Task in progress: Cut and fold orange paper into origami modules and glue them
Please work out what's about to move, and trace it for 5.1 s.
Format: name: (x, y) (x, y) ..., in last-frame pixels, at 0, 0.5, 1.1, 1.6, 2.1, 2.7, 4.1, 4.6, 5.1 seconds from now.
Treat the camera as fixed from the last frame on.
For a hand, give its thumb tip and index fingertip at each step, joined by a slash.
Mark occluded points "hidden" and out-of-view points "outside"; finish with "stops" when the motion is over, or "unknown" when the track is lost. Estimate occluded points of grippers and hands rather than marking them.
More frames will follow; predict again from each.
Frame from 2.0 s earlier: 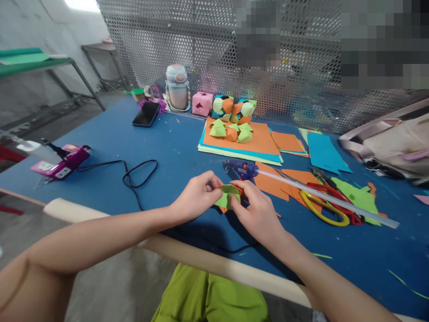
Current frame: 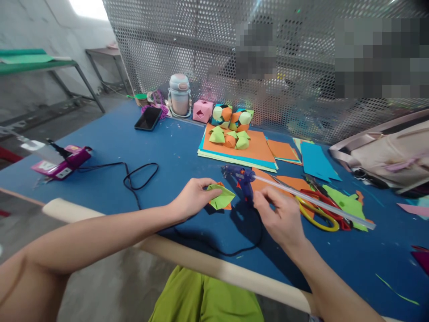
green and orange origami module: (221, 197) (219, 196) (211, 185) (211, 187) (211, 189) (211, 189) (213, 189) (212, 184) (214, 188)
blue hot glue gun: (241, 178) (240, 178) (242, 195) (237, 197) (236, 200) (237, 201) (241, 201) (253, 186) (244, 181)
left hand: (224, 191)/(224, 194) (221, 190)/(221, 194) (212, 181)/(212, 185) (213, 185)/(213, 187) (212, 185)/(212, 189) (213, 186)/(212, 190) (213, 186)/(213, 190) (211, 181)/(211, 184) (215, 184)/(214, 188)
right hand: (251, 193)/(256, 208) (234, 184)/(235, 180) (233, 202)/(235, 205) (229, 205)/(232, 210) (228, 207)/(233, 210) (229, 207)/(234, 211) (231, 208)/(237, 213) (240, 191)/(239, 203) (237, 187)/(238, 187)

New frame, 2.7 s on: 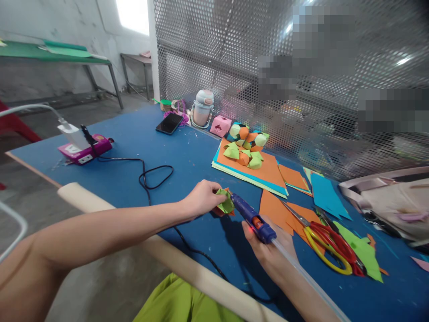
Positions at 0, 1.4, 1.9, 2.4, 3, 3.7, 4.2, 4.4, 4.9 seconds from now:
green and orange origami module: (225, 201) (227, 202) (227, 197) (230, 201) (237, 219) (240, 228) (238, 229) (238, 230) (235, 232)
blue hot glue gun: (253, 219) (257, 220) (269, 207) (257, 200) stops
left hand: (227, 199)/(226, 203) (228, 199)/(226, 203) (227, 194)/(226, 197) (231, 198)/(230, 201) (242, 211)/(238, 217) (247, 213)/(242, 215) (245, 215)/(243, 217) (244, 215)/(242, 218) (240, 219)/(239, 221)
right hand: (245, 225)/(248, 230) (247, 226)/(251, 233) (258, 210)/(252, 222) (251, 204)/(250, 205) (252, 220)/(252, 210) (250, 219)/(248, 222) (252, 222)/(242, 219) (252, 225)/(240, 220) (246, 221)/(244, 229)

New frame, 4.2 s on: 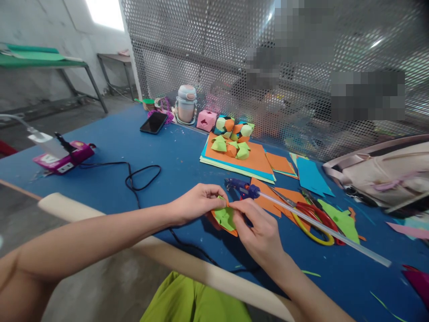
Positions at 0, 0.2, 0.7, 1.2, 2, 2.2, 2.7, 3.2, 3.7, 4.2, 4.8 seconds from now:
green and orange origami module: (225, 218) (224, 219) (222, 221) (224, 209) (224, 211) (222, 209) (222, 206) (215, 191) (212, 188) (212, 191) (213, 192)
blue hot glue gun: (243, 190) (243, 190) (243, 190) (243, 190) (243, 190) (243, 190) (243, 190) (244, 193) (249, 192) (240, 201) (242, 204)
left hand: (230, 204)/(229, 206) (229, 204)/(228, 207) (226, 209)/(226, 211) (217, 202)/(218, 201) (223, 207)/(227, 196) (225, 201)/(230, 206) (225, 195)/(224, 199) (219, 183)/(216, 187) (213, 181)/(211, 187) (214, 184)/(212, 191) (213, 184)/(212, 191)
right hand: (237, 210)/(228, 209) (237, 212)/(226, 209) (231, 210)/(231, 217) (231, 210)/(229, 204) (237, 207)/(233, 208) (234, 208)/(231, 206) (235, 208)/(234, 214) (248, 208)/(251, 207) (241, 199)/(240, 206) (234, 208)/(237, 211) (235, 210)/(239, 214)

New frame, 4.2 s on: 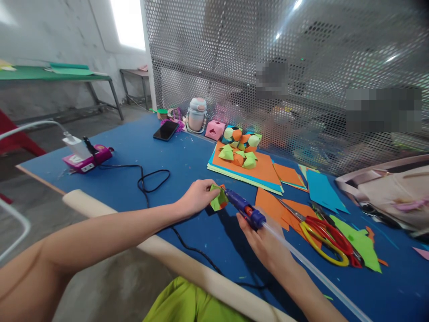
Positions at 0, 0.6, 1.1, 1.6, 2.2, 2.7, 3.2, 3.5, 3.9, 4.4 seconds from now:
blue hot glue gun: (246, 209) (248, 212) (246, 212) (248, 212) (248, 212) (246, 215) (250, 212) (252, 211) (252, 196) (251, 198)
right hand: (240, 216)/(243, 219) (241, 217)/(245, 222) (241, 218)/(244, 221) (242, 218)/(245, 222) (242, 219)/(246, 223) (242, 220)/(245, 222) (243, 219)/(247, 222) (245, 217)/(248, 219) (246, 199)/(245, 196) (255, 225)/(267, 244)

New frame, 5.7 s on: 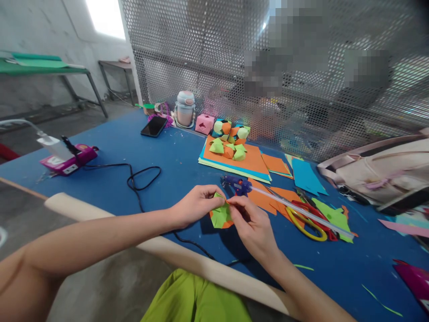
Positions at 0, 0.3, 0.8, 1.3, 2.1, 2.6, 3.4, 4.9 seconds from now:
green and orange origami module: (221, 214) (220, 215) (221, 217) (219, 216) (220, 216) (227, 215) (225, 210) (198, 169)
left hand: (228, 202)/(226, 205) (228, 203)/(226, 206) (229, 206)/(229, 208) (227, 203)/(226, 208) (225, 206)/(227, 210) (225, 207)/(226, 207) (228, 202)/(234, 204) (203, 166)/(205, 161)
right hand: (232, 207)/(226, 206) (233, 212)/(222, 205) (231, 206)/(228, 206) (231, 207)/(231, 215) (231, 211)/(227, 213) (231, 210)/(229, 214) (232, 207)/(230, 212) (233, 191)/(230, 188)

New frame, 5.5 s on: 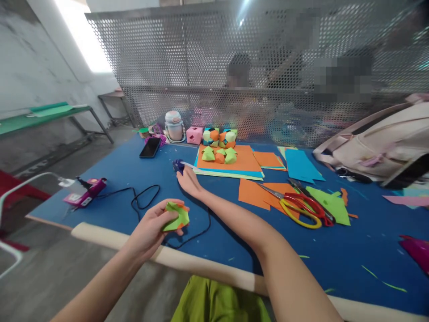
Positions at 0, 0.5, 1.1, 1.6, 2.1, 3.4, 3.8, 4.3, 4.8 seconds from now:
green and orange origami module: (176, 217) (191, 242) (164, 225) (241, 195) (226, 182) stops
bunch of yellow and red scissors: (302, 207) (302, 207) (305, 201) (302, 204) (309, 196) (328, 201) (342, 209) stops
left hand: (184, 211)/(185, 205) (199, 235)/(204, 236) (174, 214)/(175, 216) (246, 192)/(247, 190) (229, 178)/(227, 173) (264, 229)/(263, 222) (264, 246)/(260, 234) (270, 245)/(271, 239) (264, 224)/(272, 224)
right hand: (179, 172)/(178, 169) (205, 197)/(202, 191) (284, 207)/(277, 202) (295, 214)/(286, 205) (306, 201)/(302, 194) (323, 201)/(320, 200) (285, 215)/(282, 206) (302, 274)/(278, 218) (257, 209)/(250, 197)

